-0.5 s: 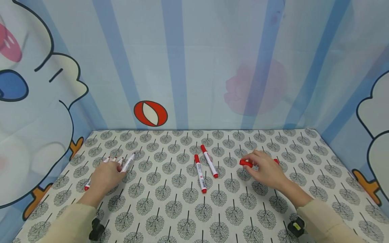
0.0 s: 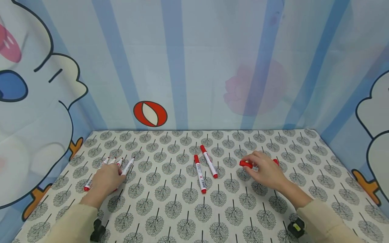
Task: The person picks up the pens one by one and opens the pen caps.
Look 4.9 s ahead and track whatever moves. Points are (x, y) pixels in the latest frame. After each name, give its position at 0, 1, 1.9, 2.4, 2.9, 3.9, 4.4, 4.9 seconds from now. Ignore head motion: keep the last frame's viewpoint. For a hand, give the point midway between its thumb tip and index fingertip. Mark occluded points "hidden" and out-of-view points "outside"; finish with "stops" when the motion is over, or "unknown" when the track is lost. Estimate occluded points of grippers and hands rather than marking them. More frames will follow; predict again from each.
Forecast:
red marker cap: (246, 163) (247, 164) (248, 164) (252, 161) (258, 156) (281, 152) (285, 157) (284, 160)
left hand: (127, 175) (125, 175) (125, 172) (135, 166) (143, 164) (158, 164) (167, 166) (178, 167)
right hand: (239, 162) (239, 162) (241, 162) (244, 159) (250, 155) (272, 152) (276, 157) (276, 160)

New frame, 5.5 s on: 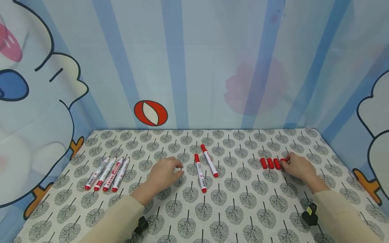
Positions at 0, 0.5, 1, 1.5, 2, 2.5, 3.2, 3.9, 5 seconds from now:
white marker with red end: (201, 174) (201, 174) (201, 174) (201, 174) (200, 173) (197, 173) (190, 168) (187, 166) (196, 161)
red marker cap: (197, 158) (197, 158) (197, 158) (197, 158) (197, 158) (197, 158) (197, 158) (197, 159) (210, 157)
left hand: (184, 166) (185, 166) (191, 164) (195, 163) (199, 164) (196, 169) (186, 170) (184, 167) (192, 159)
right hand: (277, 159) (277, 156) (266, 151) (253, 152) (248, 152) (246, 152) (241, 155) (238, 157) (227, 157)

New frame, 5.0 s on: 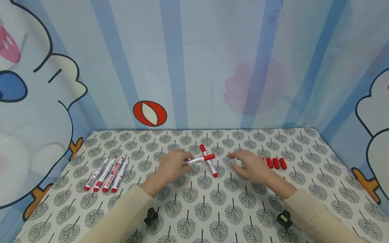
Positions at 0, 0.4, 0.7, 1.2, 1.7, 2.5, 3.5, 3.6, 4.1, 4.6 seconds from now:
white marker with red end: (196, 161) (202, 162) (205, 162) (206, 163) (207, 163) (206, 163) (201, 162) (194, 160) (189, 160) (183, 159)
red marker cap: (209, 157) (216, 160) (219, 161) (222, 162) (223, 162) (224, 163) (229, 162) (235, 161) stops
left hand: (191, 160) (196, 161) (199, 160) (201, 161) (200, 161) (199, 162) (194, 160) (190, 159) (186, 159) (178, 160)
right hand: (226, 157) (221, 157) (217, 158) (214, 160) (215, 160) (216, 161) (221, 161) (225, 160) stops

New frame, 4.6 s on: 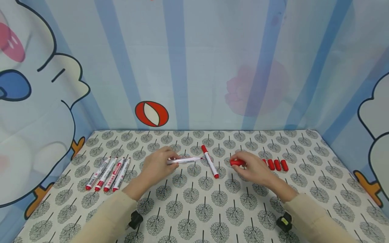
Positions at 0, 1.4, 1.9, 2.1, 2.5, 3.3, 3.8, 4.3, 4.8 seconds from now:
white marker with red end: (184, 160) (151, 163) (145, 164) (142, 166) (137, 168) (133, 170) (131, 170) stops
red marker cap: (237, 163) (239, 164) (239, 165) (238, 165) (239, 165) (240, 165) (240, 166) (241, 166) (245, 163)
left hand: (180, 160) (151, 165) (146, 167) (144, 169) (139, 171) (133, 176) (133, 174) (133, 174) (139, 166)

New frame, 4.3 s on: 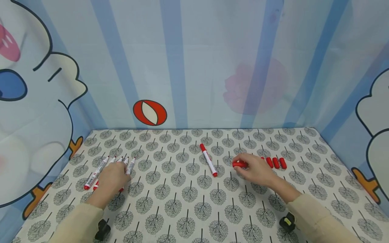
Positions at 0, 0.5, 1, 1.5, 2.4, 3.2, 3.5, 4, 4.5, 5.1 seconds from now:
red marker cap: (239, 164) (244, 162) (248, 160) (253, 156) (272, 151) (290, 156) (292, 158) (291, 159) (290, 161) (291, 163)
left hand: (132, 174) (138, 165) (150, 163) (162, 161) (180, 160) (190, 159) (194, 159) (198, 156) (203, 155) (209, 163)
right hand: (230, 162) (234, 159) (239, 158) (243, 155) (262, 151) (280, 155) (282, 158) (282, 159) (283, 157) (281, 151)

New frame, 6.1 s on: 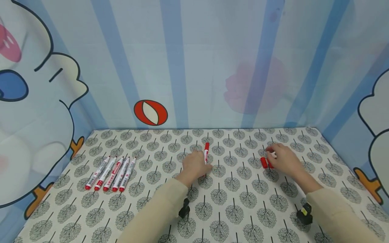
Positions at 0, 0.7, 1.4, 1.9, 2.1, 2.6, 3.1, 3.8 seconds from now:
left hand: (205, 162) (198, 160) (193, 159) (192, 157) (192, 157) (192, 157) (194, 158) (198, 161)
right hand: (261, 150) (255, 151) (251, 152) (246, 151) (243, 152) (236, 153) (228, 155) (219, 159)

